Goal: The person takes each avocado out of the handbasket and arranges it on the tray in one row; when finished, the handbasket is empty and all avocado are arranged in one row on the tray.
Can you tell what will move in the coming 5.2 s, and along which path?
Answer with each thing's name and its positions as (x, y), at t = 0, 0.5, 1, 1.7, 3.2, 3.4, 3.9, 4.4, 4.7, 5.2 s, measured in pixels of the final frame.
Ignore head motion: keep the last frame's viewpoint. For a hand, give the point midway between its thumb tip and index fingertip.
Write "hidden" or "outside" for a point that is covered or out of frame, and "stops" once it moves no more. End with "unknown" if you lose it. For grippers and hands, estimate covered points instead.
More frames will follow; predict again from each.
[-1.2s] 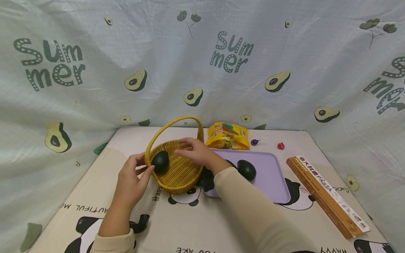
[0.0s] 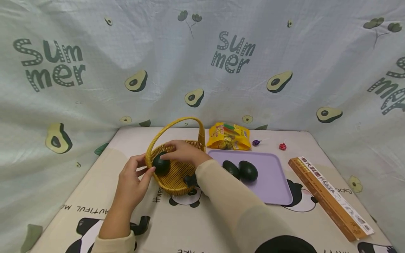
dark green avocado: (161, 164) (162, 163) (162, 164) (170, 159) (190, 146) (195, 147) (209, 154) (221, 153) (228, 153) (240, 151)
right hand: (160, 151) (157, 155) (152, 161) (160, 158) (180, 144) (186, 147) (200, 153) (212, 151) (220, 150) (232, 149)

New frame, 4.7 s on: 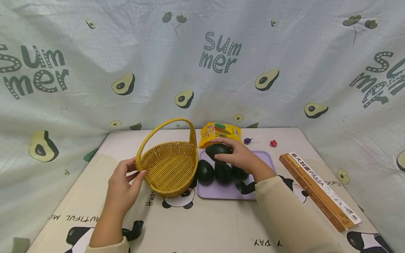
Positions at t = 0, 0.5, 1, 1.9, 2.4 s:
dark green avocado: (218, 153) (230, 150) (243, 151) (256, 160) (258, 166)
right hand: (210, 149) (222, 148) (235, 150) (249, 157) (252, 163)

